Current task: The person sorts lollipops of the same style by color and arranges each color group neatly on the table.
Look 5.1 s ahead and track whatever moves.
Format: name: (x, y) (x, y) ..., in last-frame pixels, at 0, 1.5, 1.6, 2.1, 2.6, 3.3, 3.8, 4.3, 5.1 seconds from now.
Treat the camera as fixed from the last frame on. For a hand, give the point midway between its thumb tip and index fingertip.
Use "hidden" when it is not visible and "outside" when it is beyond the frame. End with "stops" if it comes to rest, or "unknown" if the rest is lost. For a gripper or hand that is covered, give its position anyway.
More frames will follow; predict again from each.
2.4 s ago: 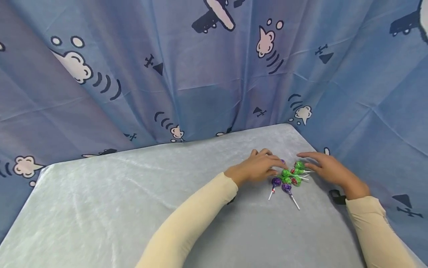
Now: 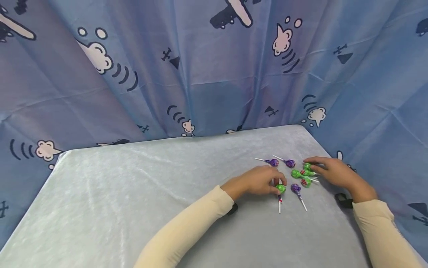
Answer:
green lollipop: (281, 190) (160, 165) (158, 166) (157, 170) stops
green lollipop: (308, 167) (308, 167) (308, 167) (308, 167) (308, 167) (308, 167) (309, 167) (309, 168) (308, 159)
left hand: (289, 190) (171, 161) (169, 163) (167, 167) stops

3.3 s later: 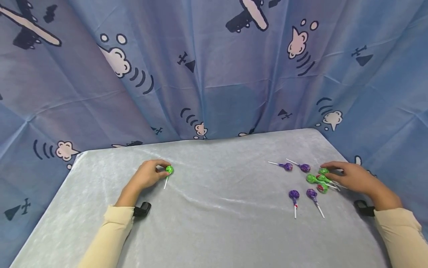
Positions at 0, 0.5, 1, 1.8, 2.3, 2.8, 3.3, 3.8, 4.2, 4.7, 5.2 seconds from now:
green lollipop: (324, 172) (325, 172) (325, 173) (324, 163) (304, 159) (278, 156) (252, 153) (229, 153) (211, 155) (194, 157) (184, 166)
right hand: (328, 171) (328, 172) (328, 172) (327, 161) (307, 157) (282, 153) (258, 150) (235, 151) (217, 152) (200, 154) (190, 163)

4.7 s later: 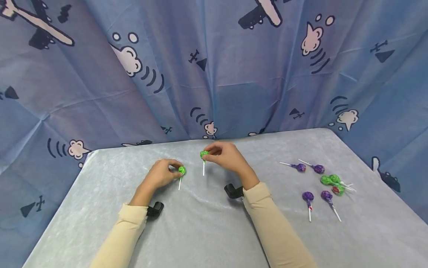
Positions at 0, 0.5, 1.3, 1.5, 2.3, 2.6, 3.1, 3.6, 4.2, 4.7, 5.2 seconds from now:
green lollipop: (204, 157) (194, 166) (193, 172) stops
right hand: (210, 154) (200, 163) (199, 169) (200, 170) (199, 171) (199, 171) (199, 171) (210, 165) (264, 159) (299, 160) (327, 161)

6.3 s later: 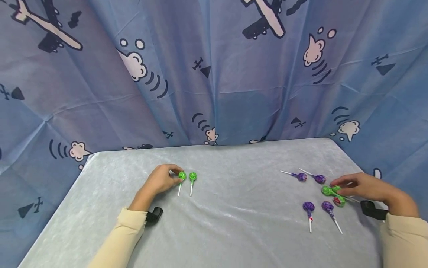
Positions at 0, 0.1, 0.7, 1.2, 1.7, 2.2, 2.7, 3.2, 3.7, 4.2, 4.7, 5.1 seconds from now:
green lollipop: (336, 190) (337, 190) (335, 184) (333, 185) (332, 185) (335, 181) (335, 178) (325, 173) (307, 170) (283, 161) (258, 161) (241, 160)
right hand: (340, 189) (341, 189) (338, 183) (339, 182) (337, 183) (339, 178) (339, 175) (328, 172) (310, 168) (287, 159) (264, 159) (248, 158)

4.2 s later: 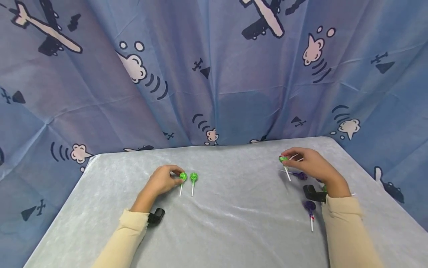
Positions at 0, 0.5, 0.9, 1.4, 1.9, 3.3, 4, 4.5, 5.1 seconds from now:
green lollipop: (284, 161) (259, 161) (242, 160) (218, 166) (209, 174) (206, 180) stops
right hand: (288, 158) (264, 159) (248, 158) (225, 164) (216, 171) (214, 176) (217, 175) (255, 163) (297, 166)

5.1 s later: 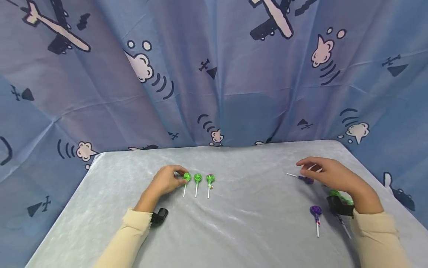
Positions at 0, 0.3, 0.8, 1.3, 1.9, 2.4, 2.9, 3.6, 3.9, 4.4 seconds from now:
green lollipop: (336, 194) (336, 194) (336, 194) (335, 195) (334, 192) (318, 187) (300, 186) (294, 188) stops
right hand: (304, 169) (320, 176) (332, 190) (337, 193) (335, 191) (320, 188) (303, 186) (299, 187) stops

